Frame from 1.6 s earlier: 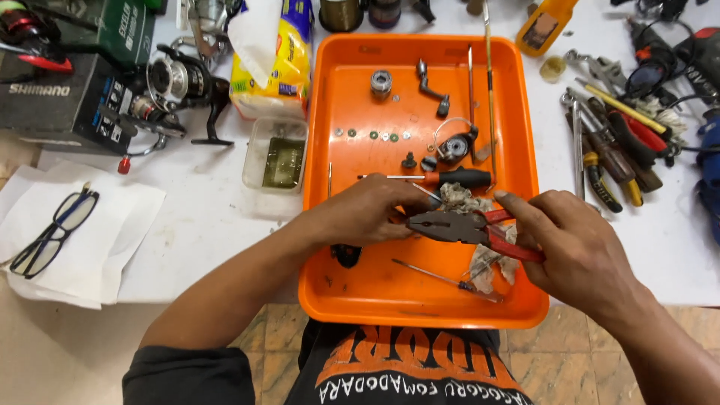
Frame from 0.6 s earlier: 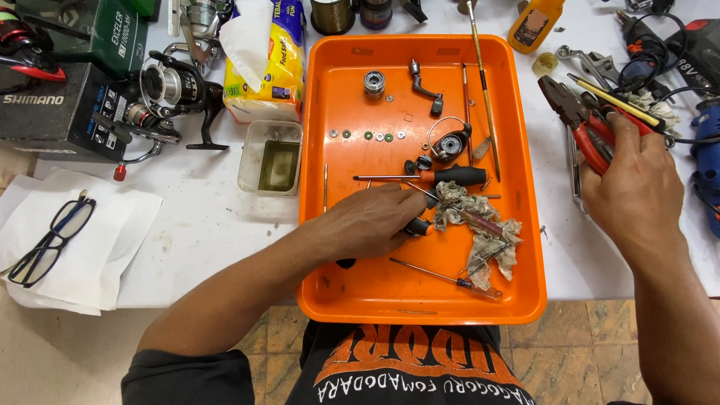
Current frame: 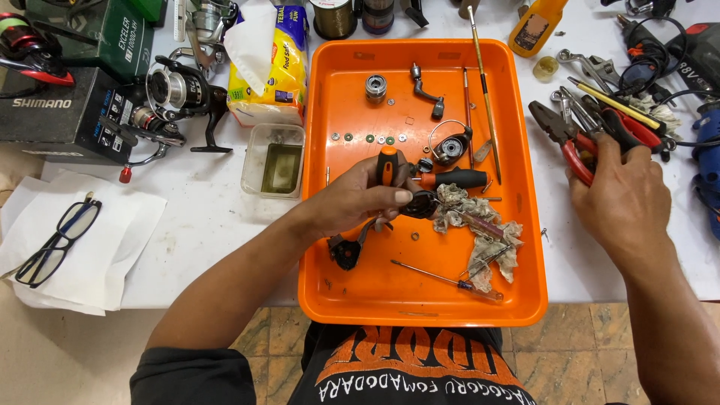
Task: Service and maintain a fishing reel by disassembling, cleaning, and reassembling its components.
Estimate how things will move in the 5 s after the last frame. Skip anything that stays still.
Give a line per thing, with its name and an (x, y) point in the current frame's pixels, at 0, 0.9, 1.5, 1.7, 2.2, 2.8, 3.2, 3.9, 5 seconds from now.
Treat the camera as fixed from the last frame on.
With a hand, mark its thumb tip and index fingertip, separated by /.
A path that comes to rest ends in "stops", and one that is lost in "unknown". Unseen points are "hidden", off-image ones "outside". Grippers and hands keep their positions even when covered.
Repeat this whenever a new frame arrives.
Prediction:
red-handled pliers: (571, 139) (549, 152) stops
small black and orange screwdriver: (387, 171) (378, 170) (377, 177) (379, 188) (386, 206) (377, 193) (372, 186) (378, 183) (378, 178)
black reel side cover: (420, 204) (427, 201) (431, 204) (438, 219) (447, 232) (439, 220) (436, 214) (437, 206) (435, 200)
left hand: (408, 194)/(394, 192) (408, 186)/(398, 193) (412, 196)/(399, 203) (415, 216)/(396, 209) (426, 244)/(402, 222) (415, 223)/(391, 211) (415, 211)/(394, 199) (419, 210)/(398, 196) (417, 202)/(396, 194)
right hand: (569, 170)/(600, 139) (545, 182)/(583, 151) (538, 189)/(573, 157) (541, 188)/(581, 146) (480, 225)/(469, 227) (453, 209)/(462, 218) (453, 211)/(450, 209) (442, 209)/(443, 197) (441, 205)/(441, 184)

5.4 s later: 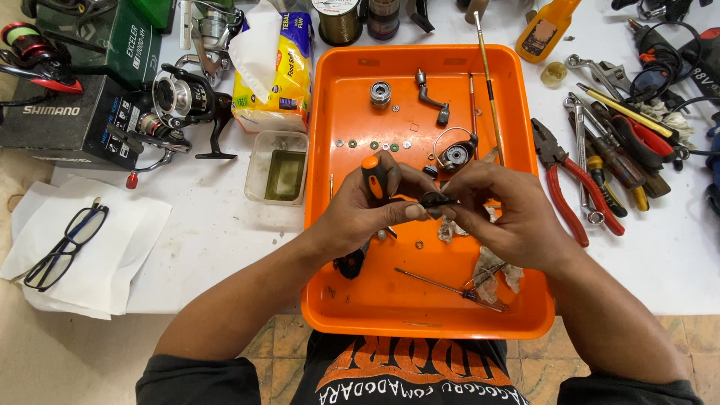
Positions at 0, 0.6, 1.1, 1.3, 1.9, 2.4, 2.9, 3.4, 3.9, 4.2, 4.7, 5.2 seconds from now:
small black and orange screwdriver: (374, 181) (375, 190) (375, 191) (375, 191) (371, 181) (368, 179) (370, 177) (369, 177) (439, 256) (441, 271) (422, 258) (422, 258)
black reel side cover: (435, 202) (435, 207) (436, 207) (436, 207) (434, 198) (432, 202) (431, 205) (432, 206) (470, 166) (449, 178) (445, 191) (414, 182)
left hand: (420, 207)/(397, 193) (424, 214)/(396, 198) (425, 215)/(397, 200) (425, 215)/(396, 199) (418, 200)/(392, 191) (416, 202)/(389, 189) (413, 206)/(388, 190) (412, 207)/(386, 190) (438, 262)/(439, 249) (429, 271)/(428, 254) (440, 236)/(428, 171) (425, 211)/(425, 153)
right hand: (446, 206)/(443, 187) (450, 199)/(445, 206) (451, 199)/(448, 206) (448, 198)/(446, 204) (448, 202)/(442, 187) (446, 210)/(439, 209) (445, 214)/(438, 215) (445, 218)/(440, 216) (484, 176)/(482, 173) (460, 187)/(457, 181) (464, 189)/(452, 190) (454, 177)/(441, 195)

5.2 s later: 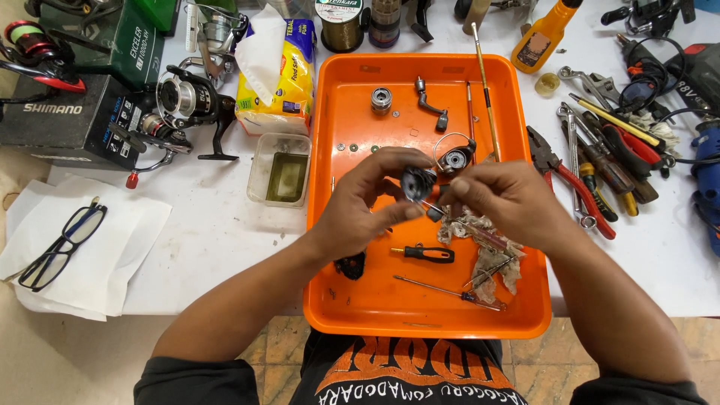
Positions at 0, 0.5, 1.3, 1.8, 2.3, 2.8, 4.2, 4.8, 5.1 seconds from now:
black reel side cover: (416, 183) (381, 166) (341, 137) (365, 148) (394, 172) (392, 184) (377, 152) (385, 161) (382, 165)
large black and orange screwdriver: (436, 192) (439, 192) (531, 189) (502, 187) (490, 190) (482, 174) (453, 233) stops
left hand: (427, 211)/(427, 156) (367, 182)/(398, 137) (323, 153)/(368, 115) (361, 168)/(387, 126) (380, 184)/(407, 149) (375, 180)/(416, 167) (360, 146)/(387, 125) (367, 157)/(401, 136) (366, 163)/(401, 142)
right hand: (453, 180)/(441, 197) (456, 194)/(456, 180) (539, 209)/(560, 177) (513, 201)/(535, 175) (525, 199)/(545, 151) (531, 168)/(539, 129) (479, 267)/(480, 236) (479, 111)/(507, 109) (491, 101)/(509, 105)

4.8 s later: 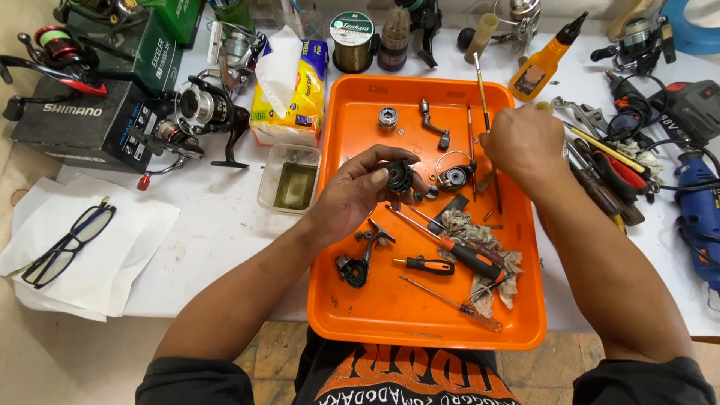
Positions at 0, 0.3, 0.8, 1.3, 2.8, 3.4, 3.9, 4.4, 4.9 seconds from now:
black reel side cover: (398, 178) (397, 181) (397, 188) (403, 182) (416, 226) (419, 242) (420, 245) (419, 246) (421, 222)
long wooden paintbrush: (486, 121) (486, 121) (505, 137) (563, 147) (540, 182) (558, 186) (566, 188) (570, 186) (576, 188)
left hand: (383, 173)/(413, 156) (383, 179)/(414, 160) (383, 185)/(416, 173) (391, 179)/(414, 169) (401, 219)/(434, 215) (404, 232)/(435, 234) (404, 236)/(439, 238) (404, 237)/(436, 239) (408, 230)/(425, 209)
right hand: (482, 135)/(507, 135) (494, 127)/(509, 131) (501, 110)/(504, 115) (541, 152)/(529, 141) (485, 199)/(494, 204) (489, 216)/(486, 209) (492, 231)/(542, 215) (492, 210)/(532, 216) (499, 201)/(528, 209)

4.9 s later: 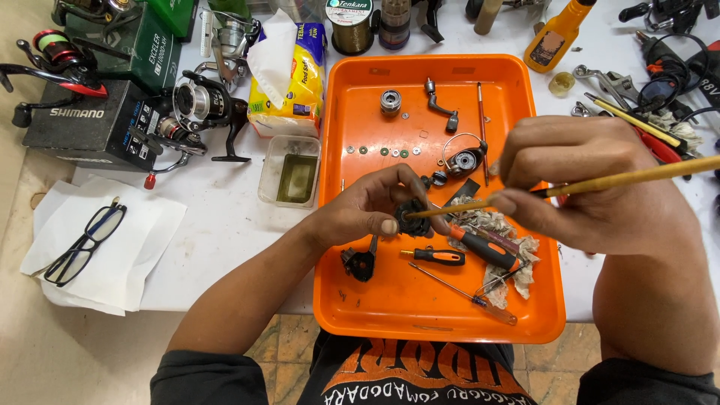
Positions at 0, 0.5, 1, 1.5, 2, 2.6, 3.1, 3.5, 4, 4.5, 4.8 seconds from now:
black reel side cover: (413, 218) (413, 209) (421, 218) (425, 221) (419, 228) (419, 229) (420, 232) (416, 232) stops
long wooden paintbrush: (562, 190) (567, 172) (490, 131) (538, 164) (541, 170) (538, 181) (540, 182) (538, 181) (539, 186) (553, 193) (552, 192)
left hand: (398, 228)/(419, 203) (396, 215)/(422, 194) (403, 220)/(427, 203) (412, 225)/(430, 208) (403, 219)/(431, 213) (406, 224)/(430, 215) (405, 227)/(434, 218) (401, 225)/(431, 219) (404, 228)/(432, 216) (402, 227)/(430, 220) (400, 229)/(432, 223)
right hand: (493, 196)/(528, 202) (506, 176)/(561, 196) (486, 179)/(541, 192) (495, 165)/(542, 185) (509, 180)/(511, 186) (508, 178)/(582, 184) (509, 192)/(534, 195) (514, 193)/(507, 188) (508, 195)/(517, 196) (537, 187)/(583, 204) (542, 193)/(560, 197)

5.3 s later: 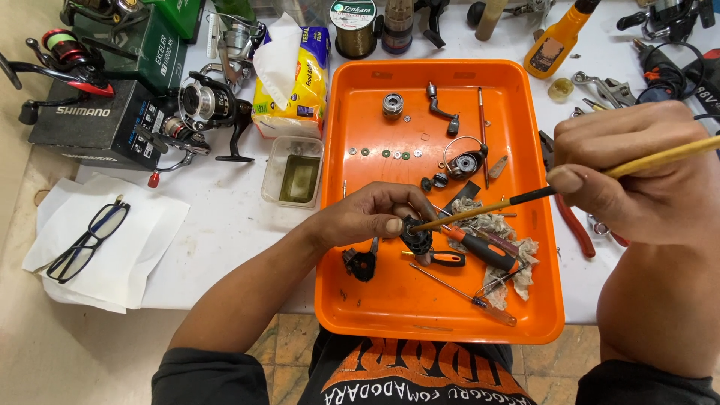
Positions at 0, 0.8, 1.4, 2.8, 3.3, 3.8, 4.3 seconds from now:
right hand: (548, 177)/(590, 194) (549, 203)/(555, 205) (546, 194)/(570, 205) (545, 211)/(543, 198) (544, 190)/(583, 208) (540, 203)/(581, 219) (541, 211)/(559, 212)

